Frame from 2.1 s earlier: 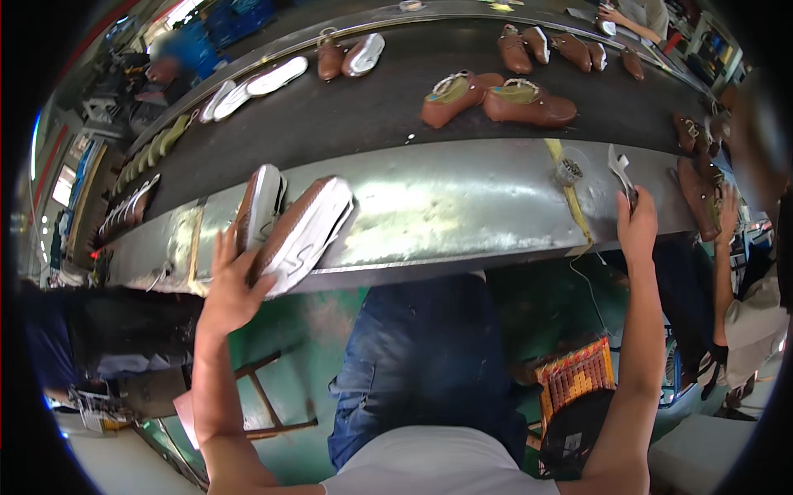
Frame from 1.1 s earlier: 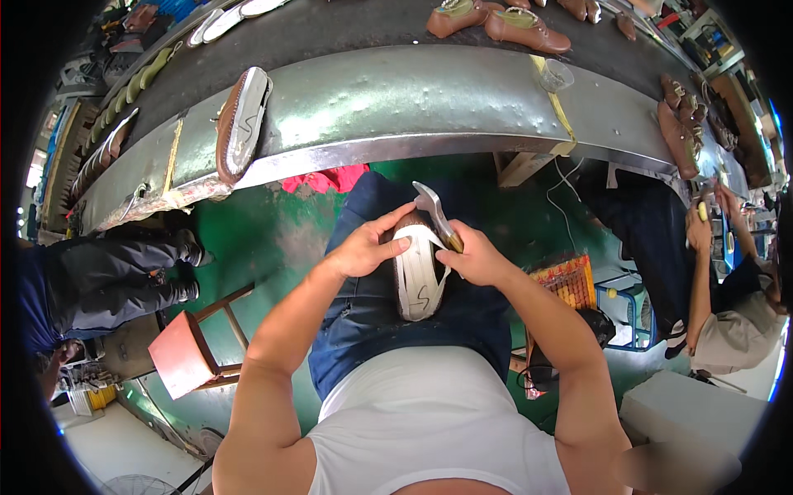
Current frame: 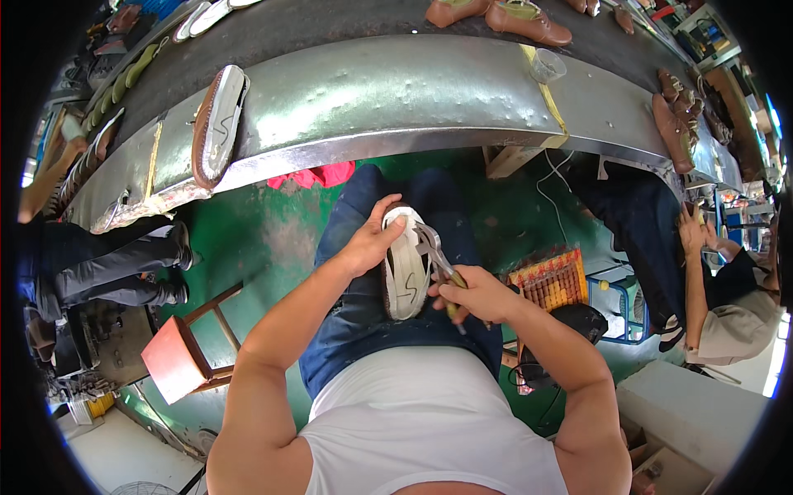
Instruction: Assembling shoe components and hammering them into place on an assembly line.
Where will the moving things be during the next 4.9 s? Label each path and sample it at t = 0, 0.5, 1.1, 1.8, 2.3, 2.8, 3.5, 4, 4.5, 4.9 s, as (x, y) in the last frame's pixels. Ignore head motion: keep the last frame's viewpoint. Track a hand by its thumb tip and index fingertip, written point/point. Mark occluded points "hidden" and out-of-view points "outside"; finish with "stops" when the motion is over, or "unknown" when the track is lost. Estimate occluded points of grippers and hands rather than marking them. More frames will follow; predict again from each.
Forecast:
brown leather shoe with white insole: (406, 264) (398, 264) (402, 267) (405, 266) (410, 263) (413, 264) (420, 267) (420, 266) (428, 264) (426, 256)
metal lasting pliers with hammer head: (442, 269) (454, 237) (443, 268) (439, 263) (436, 247) (451, 235) (457, 237) (453, 237) (448, 242) (450, 279)
left hand: (405, 219)/(400, 197) (390, 221)/(392, 205) (401, 239)/(397, 205) (401, 234)/(401, 208) (408, 229)/(410, 208) (410, 238)/(410, 219) (367, 208)/(380, 212) (403, 271)/(409, 264) (417, 299)/(402, 255) (422, 287)/(398, 249)
right hand: (440, 288)/(435, 289) (451, 258)/(447, 255) (441, 273)/(431, 276) (432, 276)/(433, 283) (447, 273)/(459, 269) (435, 266)/(454, 258) (441, 279)/(438, 256) (444, 270)/(452, 258) (456, 271)/(455, 250) (476, 296)/(468, 278)

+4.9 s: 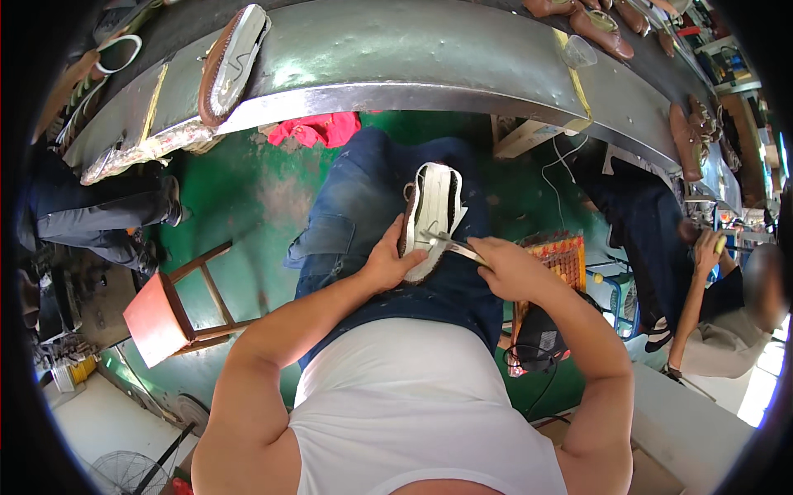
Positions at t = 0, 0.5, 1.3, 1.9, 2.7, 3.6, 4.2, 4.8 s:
metal lasting pliers with hammer head: (456, 247) (439, 244) (449, 220) (448, 200) (499, 227) (434, 245) (443, 233) (453, 208)
left hand: (424, 254)/(401, 213) (397, 221)/(421, 217) (416, 235)/(413, 204) (416, 244)/(417, 210) (447, 176)/(435, 124) (404, 219)/(409, 206) (415, 225)/(405, 194) (419, 236)/(422, 199)
right hand: (482, 267)/(475, 248) (467, 259)/(466, 252) (468, 238)/(472, 225) (454, 215)/(468, 219) (495, 246)/(486, 237) (441, 269)/(446, 260) (442, 254)/(442, 259) (451, 209)/(455, 229)

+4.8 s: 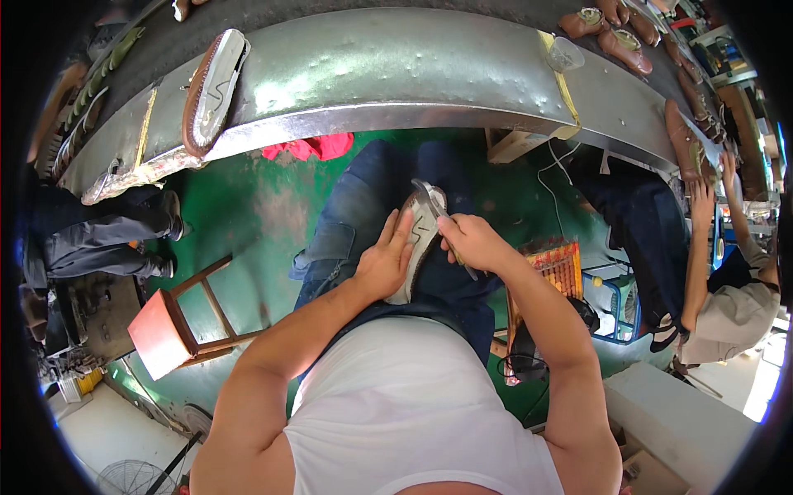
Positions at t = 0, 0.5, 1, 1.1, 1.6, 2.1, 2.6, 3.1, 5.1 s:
brown leather shoe with white insole: (416, 241) (414, 242) (384, 166) (382, 167) (405, 133) (349, 19) outside outside outside
brown leather shoe with white insole: (214, 92) (214, 92) (214, 92) (214, 92) (214, 92) (214, 92) (214, 92) (210, 94) (403, 239)
metal lasting pliers with hammer head: (441, 220) (429, 246) (513, 154) (506, 141) (447, 65) (471, 29) (483, 49) (481, 46) (439, 233)
left hand: (409, 249)/(410, 212) (405, 265)/(392, 218) (343, 164)/(397, 167) (351, 174)/(387, 166) (358, 166)/(392, 145) (283, 48)/(346, 59) outside (217, 56)/(199, 39) (405, 196)/(403, 174)
right hand: (439, 222)/(445, 241) (436, 260)/(450, 258) (511, 177)/(509, 184) (505, 164)/(508, 169) (398, 122)/(438, 88) (467, 63)/(488, 58) (494, 70)/(512, 55) (491, 68)/(509, 52) (433, 252)/(426, 250)

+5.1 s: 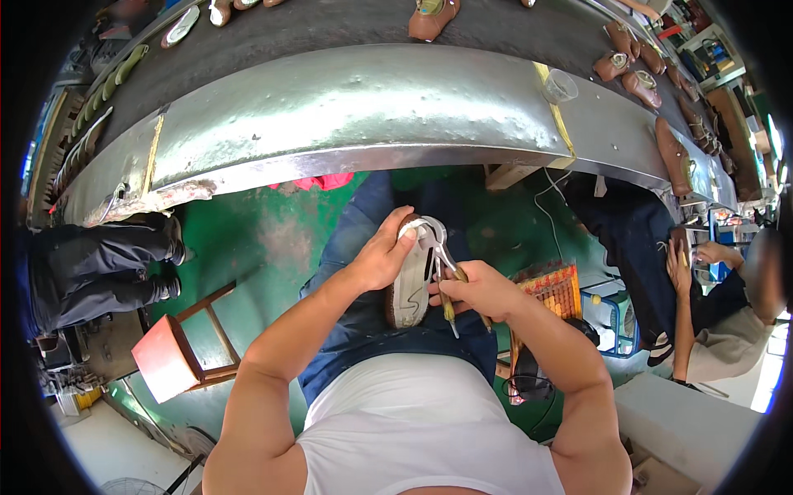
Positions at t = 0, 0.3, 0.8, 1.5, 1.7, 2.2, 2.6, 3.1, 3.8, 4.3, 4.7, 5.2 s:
brown leather shoe with white insole: (410, 272) (406, 270) (410, 271) (414, 273) (414, 271) (418, 279) (419, 279) (408, 274) (427, 271) (421, 264) stops
metal lasting pliers with hammer head: (445, 266) (436, 247) (440, 250) (451, 244) (458, 258) (459, 211) (425, 220) (438, 260) (448, 281) (438, 278) (457, 268) (434, 260)
left hand: (412, 232)/(408, 209) (406, 228)/(401, 210) (403, 245)/(419, 209) (424, 230)/(425, 212) (426, 229)/(428, 211) (418, 257)/(426, 227) (416, 284)/(397, 230) (388, 285)/(401, 248) (417, 300)/(408, 255) (388, 249)/(401, 250) (406, 255)/(402, 240) (410, 266)/(393, 249)
right hand: (440, 285)/(432, 282) (432, 271)/(441, 281) (441, 272)/(453, 275) (460, 263)/(465, 270) (457, 260)/(449, 267) (441, 236)/(448, 227) (426, 263)/(432, 230) (430, 284)/(434, 257) (474, 303)/(467, 272) (453, 294)/(454, 282) (469, 292)/(470, 273) (443, 274)/(455, 276)

